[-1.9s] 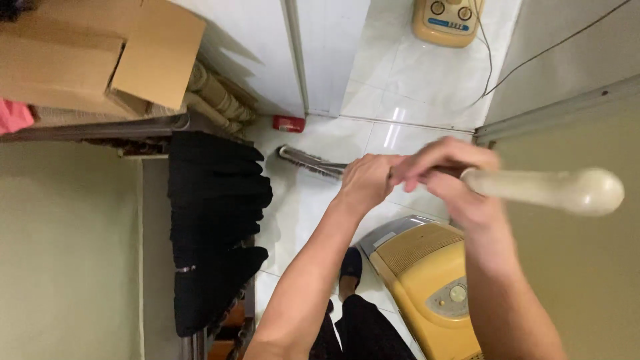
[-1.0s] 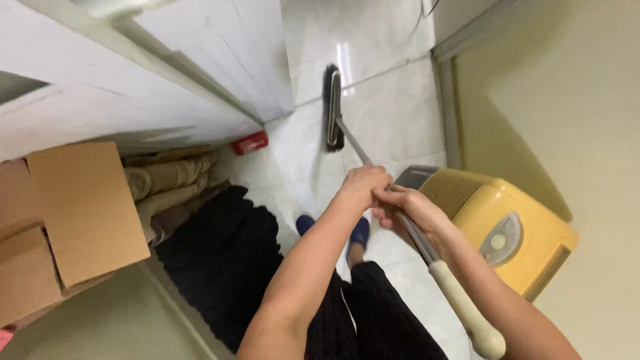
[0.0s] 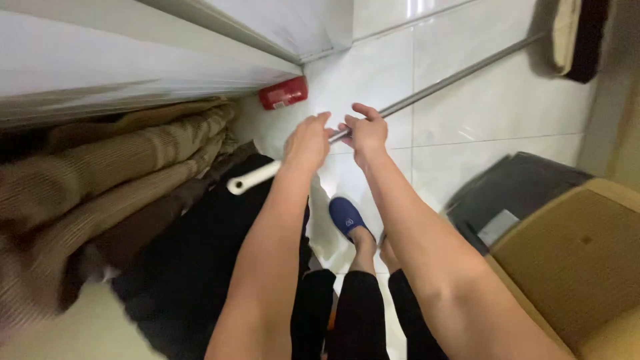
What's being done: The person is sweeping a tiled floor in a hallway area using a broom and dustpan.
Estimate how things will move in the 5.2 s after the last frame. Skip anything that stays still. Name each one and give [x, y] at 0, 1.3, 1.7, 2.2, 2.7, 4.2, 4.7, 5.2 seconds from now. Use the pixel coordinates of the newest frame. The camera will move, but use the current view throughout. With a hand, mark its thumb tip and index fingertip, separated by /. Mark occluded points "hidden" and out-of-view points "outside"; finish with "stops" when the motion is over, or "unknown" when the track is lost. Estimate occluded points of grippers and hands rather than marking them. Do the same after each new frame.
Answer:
broom with metal handle and black bristles: [410, 100] [381, 110] [418, 121] [628, 250] [552, 289] outside outside outside
red plastic bottle: [283, 93] [299, 113] [344, 113] outside outside outside stops
left hand: [330, 132]/[330, 117] [298, 121]/[294, 104] [349, 120]/[334, 99] outside outside outside outside outside
right hand: [347, 120]/[353, 107] [329, 130]/[339, 113] [359, 156]/[397, 143] [627, 233]/[616, 211] [528, 336]/[537, 289] unknown

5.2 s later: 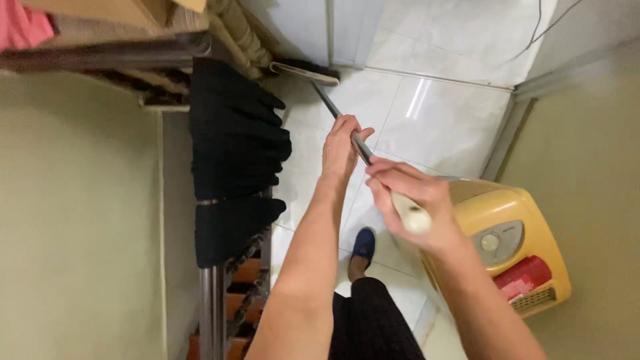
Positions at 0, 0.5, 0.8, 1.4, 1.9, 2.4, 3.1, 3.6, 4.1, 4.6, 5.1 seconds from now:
broom with metal handle and black bristles: [355, 139] [325, 140] [276, 136] [236, 111] [200, 103] [219, 109] [254, 116] [300, 127] [347, 160] [362, 239] [347, 202]
black garment: [232, 105] [232, 105] [239, 113] [251, 113] [249, 110] [253, 103] [252, 110] [247, 113] stops
left hand: [370, 130]/[358, 132] [320, 147]/[315, 129] [231, 130]/[219, 125] [199, 114]/[191, 111] [231, 143]/[213, 109] [214, 111]/[212, 98] [198, 132]/[190, 103] [323, 140]/[326, 122] [358, 150]/[350, 147] [365, 218]/[360, 223] [367, 181]/[355, 185]
right hand: [378, 181]/[377, 180] [344, 147]/[340, 155] [294, 136]/[303, 160] [270, 101]/[279, 134] [217, 96]/[227, 124] [250, 101]/[257, 126] [290, 111]/[296, 138] [317, 167]/[330, 189] [393, 182]/[391, 197] [423, 270]/[418, 283] [370, 236]/[372, 250]

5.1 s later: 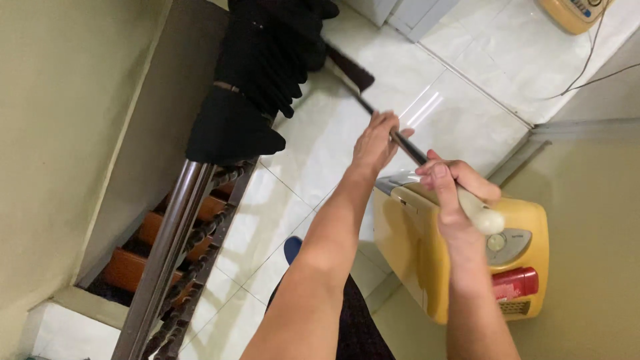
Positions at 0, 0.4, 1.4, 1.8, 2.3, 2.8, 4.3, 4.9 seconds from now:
broom with metal handle and black bristles: [396, 136] [351, 242] [316, 341] outside outside outside outside [410, 309]
left hand: [409, 131]/[393, 132] [354, 236]/[348, 229] [332, 301]/[325, 303] outside [285, 349]/[284, 342] outside [365, 313]/[379, 306] [404, 296]/[391, 286]
right hand: [440, 164]/[430, 181] [400, 259]/[395, 276] outside outside outside outside outside outside

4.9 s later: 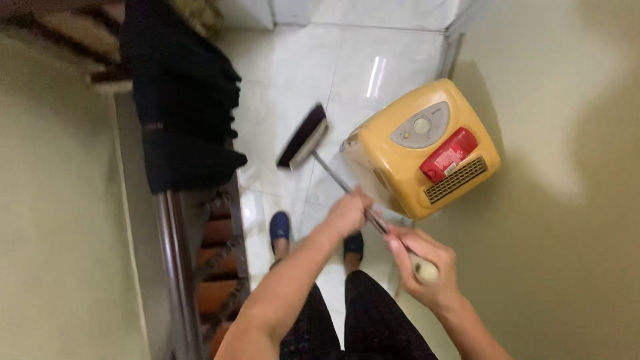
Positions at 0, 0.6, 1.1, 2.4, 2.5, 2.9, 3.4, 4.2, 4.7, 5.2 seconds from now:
broom with metal handle and black bristles: [365, 210] [326, 237] outside [499, 250] [501, 240] [469, 185] [454, 185] [426, 160] [383, 134] [414, 144]
yellow air cooler with gray control panel: [425, 148] [425, 148] [425, 148] [407, 140] [405, 139] [395, 130] [385, 123] [335, 89] [281, 77] [267, 69]
left hand: [378, 213]/[364, 212] [329, 235]/[328, 235] outside [455, 189]/[463, 174] [453, 187]/[458, 171] [446, 178]/[454, 169] [434, 169]/[443, 161] [392, 119]/[410, 105] [337, 103]/[346, 93] [321, 111]/[328, 102]
right hand: [393, 242]/[389, 240] [335, 286]/[334, 286] outside [491, 239]/[489, 237] [496, 216]/[497, 215] [464, 163]/[488, 147] [453, 160]/[463, 151] [420, 132]/[427, 120] [368, 115]/[374, 99] [402, 123]/[406, 102]

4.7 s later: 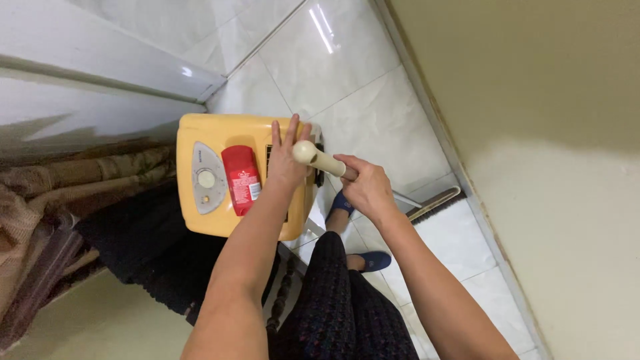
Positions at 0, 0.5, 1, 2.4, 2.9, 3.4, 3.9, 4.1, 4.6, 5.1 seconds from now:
broom with metal handle and black bristles: [372, 185] [412, 201] [474, 152] [436, 260] outside outside outside outside outside outside
yellow air cooler with gray control panel: [245, 177] [229, 178] [229, 178] [229, 178] [229, 178] [229, 178] [229, 178] hidden hidden hidden
left hand: [307, 165]/[307, 147] [301, 179]/[299, 163] [426, 151]/[439, 143] [404, 234]/[406, 225] outside outside outside outside outside outside
right hand: [344, 178]/[336, 158] [383, 186]/[370, 164] unknown

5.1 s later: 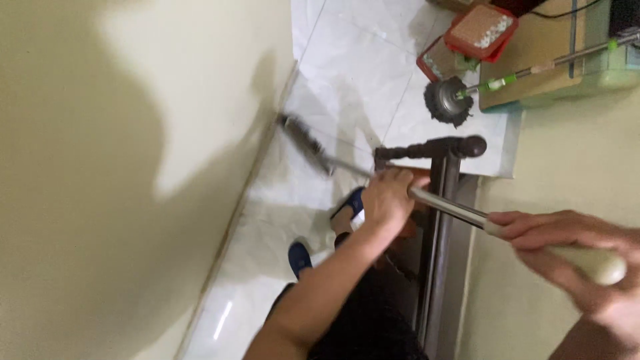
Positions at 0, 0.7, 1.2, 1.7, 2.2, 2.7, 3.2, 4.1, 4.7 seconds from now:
broom with metal handle and black bristles: [412, 191] [480, 46] outside [447, 19] outside outside outside outside outside
left hand: [421, 184]/[412, 182] [477, 54]/[459, 69] [511, 35]/[503, 35] [425, 67]/[425, 65] outside outside outside outside outside
right hand: [522, 250]/[515, 242] [557, 34]/[556, 26] outside outside outside outside outside outside outside

